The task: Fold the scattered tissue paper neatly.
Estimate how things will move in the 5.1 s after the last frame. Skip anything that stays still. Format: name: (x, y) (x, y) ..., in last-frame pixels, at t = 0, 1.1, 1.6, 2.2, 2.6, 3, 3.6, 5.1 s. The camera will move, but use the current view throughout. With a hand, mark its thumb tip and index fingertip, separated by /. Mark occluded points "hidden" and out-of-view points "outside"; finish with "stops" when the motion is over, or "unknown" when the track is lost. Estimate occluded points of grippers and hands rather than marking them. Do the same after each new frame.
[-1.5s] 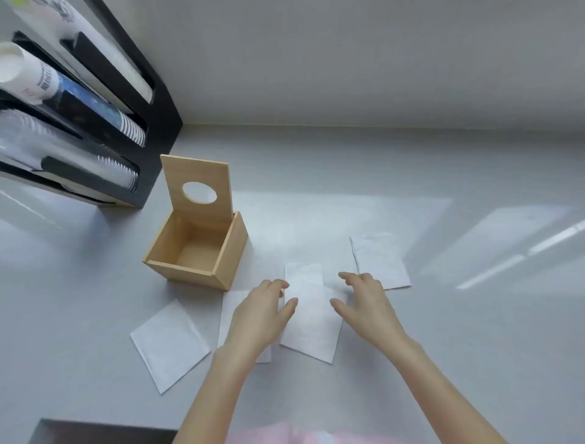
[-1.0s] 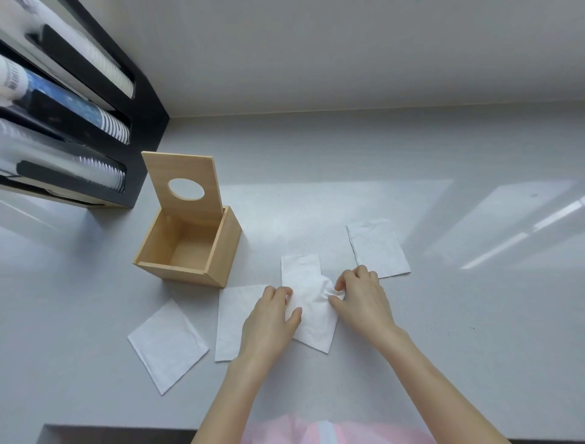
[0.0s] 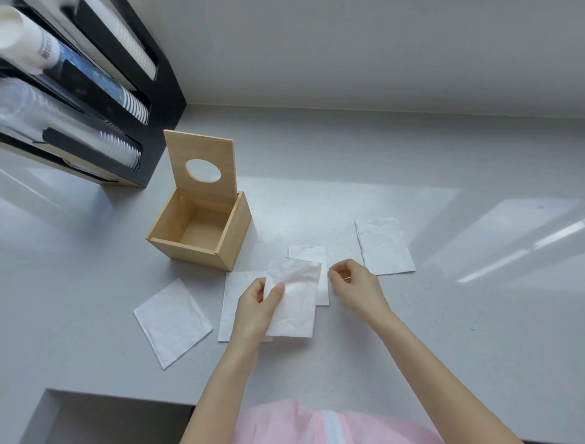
white folded tissue: (292, 298) (275, 289) (278, 288) hidden hidden hidden hidden hidden
white folded tissue: (311, 259) (326, 254) (308, 268) (303, 285) (309, 285) (312, 284) (307, 284) hidden
white folded tissue: (385, 246) (385, 246) (385, 246) (385, 246) (385, 246) (382, 244) (366, 247) (199, 303)
left hand: (281, 282)/(285, 287) (262, 275)/(274, 274) (272, 265)/(289, 260) (296, 273)/(307, 269) (299, 271)/(310, 269) (303, 268)/(313, 266) (296, 270)/(309, 267) (195, 292)/(205, 286)
right hand: (329, 270)/(329, 269) (337, 259)/(338, 256) (318, 278)/(322, 263) (317, 293)/(313, 281) (391, 250)/(412, 245) (398, 247)/(406, 251) (375, 244)/(374, 253) (261, 284)/(261, 278)

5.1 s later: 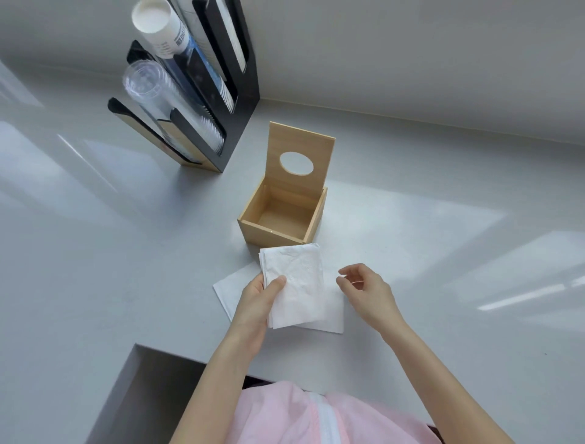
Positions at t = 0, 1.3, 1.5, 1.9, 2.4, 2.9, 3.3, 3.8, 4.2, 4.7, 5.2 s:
white folded tissue: (293, 286) (225, 278) (200, 282) hidden hidden hidden hidden hidden hidden hidden hidden
white folded tissue: (327, 307) (293, 276) (247, 279) (228, 284) (219, 284) (204, 280) (201, 278) (206, 291) hidden hidden hidden
white folded tissue: (236, 291) (236, 291) (236, 291) (236, 291) (236, 291) (236, 291) (256, 286) (218, 241) (219, 272) (218, 276) (226, 252)
left hand: (284, 276)/(294, 271) (233, 265)/(247, 264) (229, 266)/(246, 266) (216, 260)/(238, 265) (216, 270)/(230, 267) (202, 267)/(213, 263) (199, 266)/(211, 261) (208, 259)/(227, 253) (204, 254)/(230, 256) (213, 261)/(229, 258) (220, 242)/(230, 237)
right hand: (340, 277)/(338, 271) (303, 265)/(300, 263) (260, 272)/(259, 263) (244, 277)/(245, 271) (244, 267)/(239, 271) (262, 294)/(276, 281) (271, 283)/(271, 285) (234, 249)/(236, 238) (231, 273)/(230, 272) (229, 278)/(227, 276) (238, 273)/(236, 267)

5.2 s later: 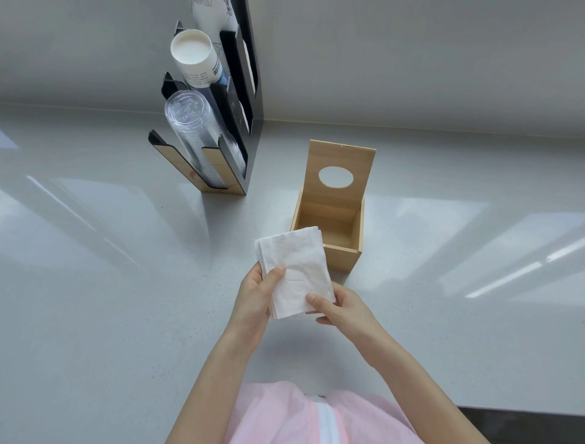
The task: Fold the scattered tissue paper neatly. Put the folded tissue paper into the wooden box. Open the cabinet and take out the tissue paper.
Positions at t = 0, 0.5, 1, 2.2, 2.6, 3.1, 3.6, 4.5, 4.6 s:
white folded tissue: (295, 272) (325, 232) (330, 215) (329, 229) stops
left hand: (284, 263)/(293, 256) (293, 219)/(292, 212) (301, 206)/(299, 207) (310, 229)/(300, 241) (319, 227)/(311, 236) (308, 239)/(306, 210) (328, 306)/(303, 256) outside/(290, 408) outside/(287, 429)
right hand: (306, 291)/(302, 286) (347, 239)/(348, 233) (361, 212)/(357, 202) (344, 234)/(337, 239) (339, 226)/(332, 225) (338, 258)/(340, 220) (356, 321)/(356, 270) outside/(367, 403) outside/(369, 425)

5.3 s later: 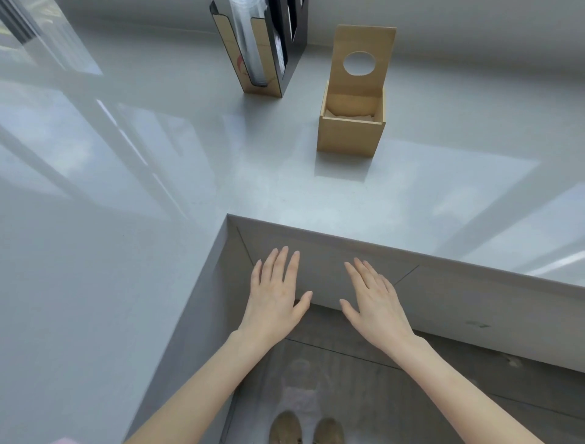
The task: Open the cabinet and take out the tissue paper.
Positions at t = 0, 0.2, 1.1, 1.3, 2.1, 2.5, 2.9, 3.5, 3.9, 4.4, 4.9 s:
white cabinet door: (324, 279) (324, 279) (334, 281) (330, 299) (281, 340) (256, 348) (257, 350) (244, 348) (225, 303) stops
left hand: (309, 285)/(295, 246) (318, 284)/(306, 248) (325, 286)/(322, 257) (325, 288)/(315, 269) (283, 334)/(274, 306) (254, 341)/(251, 309) (272, 345)/(263, 309) (256, 338)/(250, 297) (299, 309)/(286, 271) (315, 286)/(304, 256) (321, 258)/(311, 238)
right hand: (342, 293)/(347, 255) (347, 290)/(351, 256) (358, 300)/(356, 263) (350, 318)/(348, 285) (291, 373)/(282, 337) (247, 393)/(248, 348) (285, 360)/(287, 324) (293, 348)/(297, 315) (309, 327)/(315, 293) (333, 293)/(338, 266) (334, 263)/(340, 243)

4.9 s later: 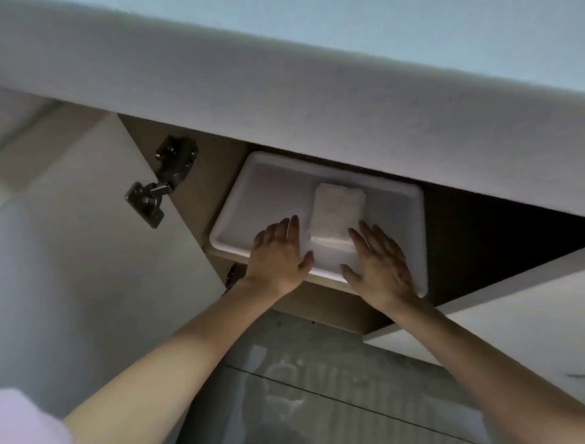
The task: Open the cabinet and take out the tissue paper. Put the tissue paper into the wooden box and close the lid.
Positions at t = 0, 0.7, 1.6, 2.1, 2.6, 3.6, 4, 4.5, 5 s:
left hand: (313, 247)/(296, 209) (323, 230)/(316, 216) (285, 295)/(287, 293) unknown
right hand: (339, 258)/(349, 220) (335, 225)/(350, 224) (300, 326)/(297, 297) unknown

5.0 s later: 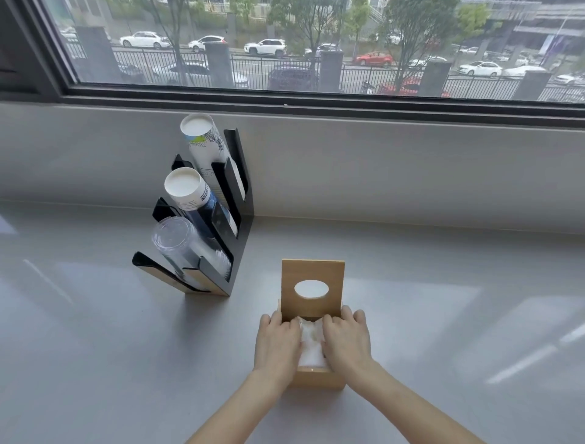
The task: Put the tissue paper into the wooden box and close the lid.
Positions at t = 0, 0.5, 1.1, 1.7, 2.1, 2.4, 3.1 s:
wooden box lid with oval hole: (312, 288) (312, 288) (312, 288) (315, 281) (314, 298) (313, 313) (313, 318)
left hand: (295, 354)/(293, 344) (295, 329)/(292, 313) (293, 268)/(290, 242) (288, 262)/(294, 256) (287, 307)/(294, 299) (290, 337)/(299, 325) (289, 344)/(300, 329)
right hand: (330, 361)/(329, 348) (333, 339)/(327, 323) (340, 270)/(336, 253) (342, 266)/(335, 261) (345, 309)/(338, 302) (344, 344)/(335, 334) (340, 360)/(332, 347)

